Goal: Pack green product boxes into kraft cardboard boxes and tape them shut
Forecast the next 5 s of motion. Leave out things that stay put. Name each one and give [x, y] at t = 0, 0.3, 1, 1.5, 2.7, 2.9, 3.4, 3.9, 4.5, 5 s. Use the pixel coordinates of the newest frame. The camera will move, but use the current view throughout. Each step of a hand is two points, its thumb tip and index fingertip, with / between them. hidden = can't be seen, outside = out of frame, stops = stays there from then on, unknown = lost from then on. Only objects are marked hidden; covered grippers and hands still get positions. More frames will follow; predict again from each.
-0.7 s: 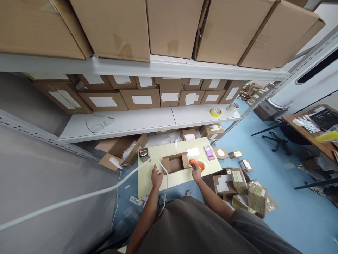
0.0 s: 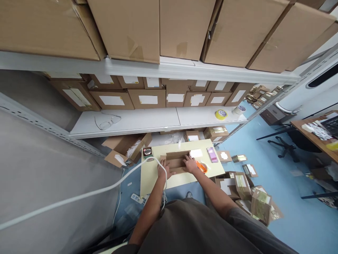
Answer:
open kraft cardboard box: [177, 163] [177, 163] [176, 161] [182, 174] outside outside outside outside outside outside
left hand: [175, 171]/[170, 164] [173, 174]/[172, 170] [173, 172]/[173, 171] [183, 189]/[182, 186] outside outside outside outside outside outside
right hand: [183, 169]/[182, 162] [182, 173]/[184, 154] [183, 169]/[182, 155] [188, 173]/[183, 164] outside outside outside outside unknown

